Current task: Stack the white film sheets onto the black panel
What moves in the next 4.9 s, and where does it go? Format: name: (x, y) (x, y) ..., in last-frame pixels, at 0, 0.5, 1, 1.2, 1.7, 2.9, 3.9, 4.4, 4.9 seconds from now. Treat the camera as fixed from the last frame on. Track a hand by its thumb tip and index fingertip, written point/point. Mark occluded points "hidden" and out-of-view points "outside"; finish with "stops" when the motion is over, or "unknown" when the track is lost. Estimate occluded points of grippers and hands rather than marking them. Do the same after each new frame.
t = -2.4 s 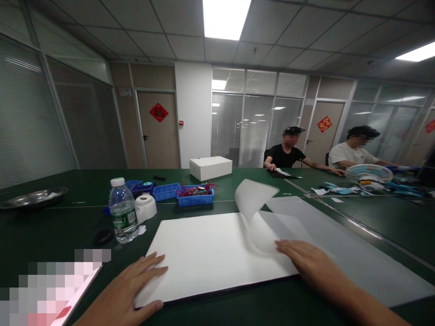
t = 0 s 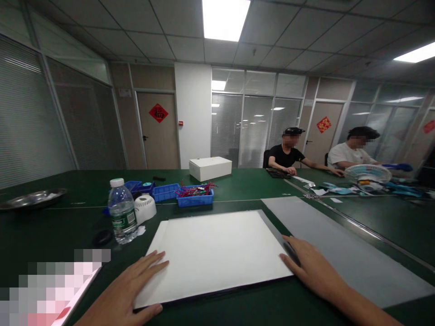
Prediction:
translucent film sheet: (224, 252) (218, 252) (217, 252) (218, 252) (214, 254) (214, 254) hidden hidden hidden
translucent film sheet: (336, 240) (336, 240) (336, 240) (336, 240) (336, 240) (282, 227) (238, 251) (237, 252) (227, 252)
right hand: (282, 256)/(282, 239) (280, 264)/(275, 241) (279, 265)/(274, 245) (279, 264)/(275, 250) (281, 261)/(276, 252) (293, 258)/(278, 246) (285, 274)/(271, 261) (289, 245)/(297, 233) (284, 252)/(285, 234)

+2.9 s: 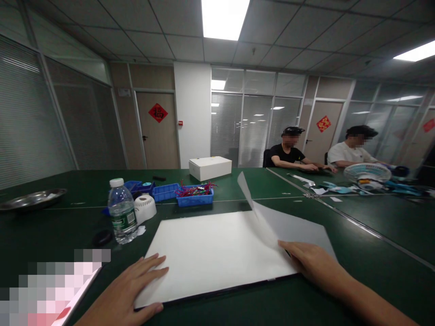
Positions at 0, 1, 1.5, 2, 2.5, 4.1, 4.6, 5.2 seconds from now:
translucent film sheet: (282, 226) (238, 251) (237, 251) (227, 252) (223, 252) (218, 253) stops
left hand: (158, 305)/(167, 270) (157, 304)/(166, 266) (159, 304)/(167, 266) (158, 308)/(168, 263) (157, 306)/(167, 264) (159, 306)/(168, 262) (156, 304)/(158, 257) (156, 303)/(159, 257)
right hand: (293, 257)/(278, 245) (285, 273)/(271, 260) (289, 244)/(297, 232) (284, 251)/(285, 233) (281, 255)/(282, 235) (280, 270)/(274, 242) (281, 277)/(275, 243) (284, 259)/(277, 238)

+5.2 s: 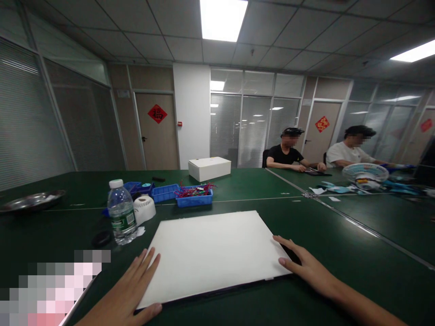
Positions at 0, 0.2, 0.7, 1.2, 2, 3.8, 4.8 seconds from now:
black flat panel: (228, 289) (228, 288) (222, 289) (222, 290) (218, 263) (314, 230) (294, 233)
opaque white sheet: hidden (217, 251) (214, 253) (214, 253) (213, 239) hidden (293, 197)
translucent film sheet: (216, 254) (217, 251) (214, 253) (214, 253) (213, 239) hidden hidden
left hand: (155, 303)/(158, 258) (154, 304)/(158, 258) (147, 307)/(155, 260) (146, 307)/(153, 262) (138, 288)/(150, 259) (146, 275)/(147, 247) (146, 273)/(146, 249)
right hand: (281, 258)/(275, 237) (292, 252)/(275, 233) (275, 276)/(270, 244) (282, 286)/(268, 257) (295, 251)/(284, 239) (345, 212)/(339, 207) (334, 220)/(322, 210)

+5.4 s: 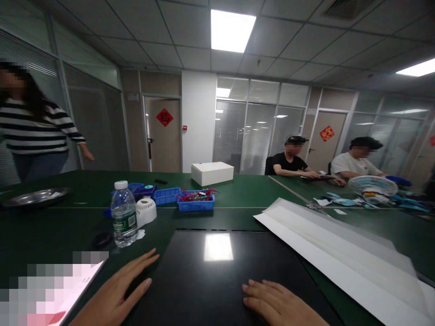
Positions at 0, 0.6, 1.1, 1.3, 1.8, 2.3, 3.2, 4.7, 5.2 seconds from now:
black flat panel: (261, 263) (225, 277) outside stops
opaque white sheet: (333, 264) (333, 264) (338, 249) (335, 243) (282, 264) (245, 279) (228, 279) (222, 277) (222, 277)
translucent film sheet: (340, 244) (340, 244) (340, 244) (340, 244) (340, 244) (340, 244) (340, 244) (330, 237) (330, 237)
left hand: (146, 281)/(155, 257) outside/(165, 286) (149, 299)/(155, 283) (144, 310)/(161, 270) (149, 305)/(163, 268) (154, 314)/(169, 274) (154, 303)/(168, 273) (146, 323)/(166, 278) (147, 322)/(166, 277)

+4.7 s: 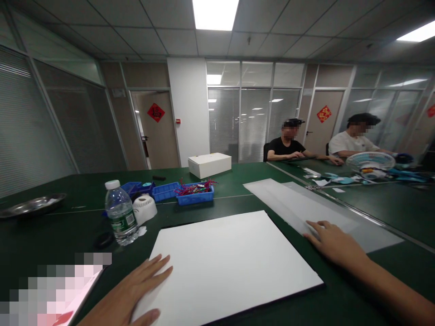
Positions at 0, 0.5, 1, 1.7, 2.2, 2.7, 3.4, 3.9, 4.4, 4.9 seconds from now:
translucent film sheet: (330, 216) (330, 215) (312, 212) (219, 264) (217, 266) (219, 266) (218, 267) (218, 267) (218, 267) hidden
translucent film sheet: (289, 199) (289, 199) (289, 199) (289, 199) (289, 199) (289, 199) (299, 208) (297, 209) (253, 208) (208, 269)
left hand: (151, 315)/(167, 271) (152, 314)/(167, 270) (153, 308)/(168, 271) (140, 309)/(154, 261) (143, 272)/(151, 259) (148, 275)/(152, 258) stops
right hand: (306, 232)/(308, 222) (316, 232)/(318, 229) (308, 235)/(299, 223) (295, 278)/(282, 274) (297, 284)/(283, 279) (298, 294)/(279, 283) (303, 235)/(305, 224) (314, 233)/(309, 228) (297, 260)/(280, 255) (296, 271)/(283, 266)

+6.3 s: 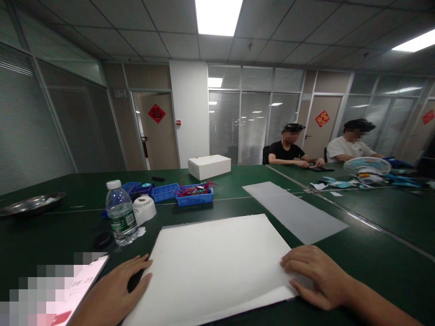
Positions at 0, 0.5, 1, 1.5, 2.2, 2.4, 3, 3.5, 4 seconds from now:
translucent film sheet: (295, 209) (295, 209) (295, 209) (295, 209) (284, 209) (267, 207) (230, 246) (217, 267) (219, 265)
right hand: (295, 284)/(284, 275) (292, 284)/(284, 274) (297, 291)/(286, 278) (296, 236)/(297, 222) (304, 234)/(297, 229) (299, 240)/(290, 233) (302, 262)/(301, 270) (301, 257)/(299, 262) (298, 261)/(292, 263)

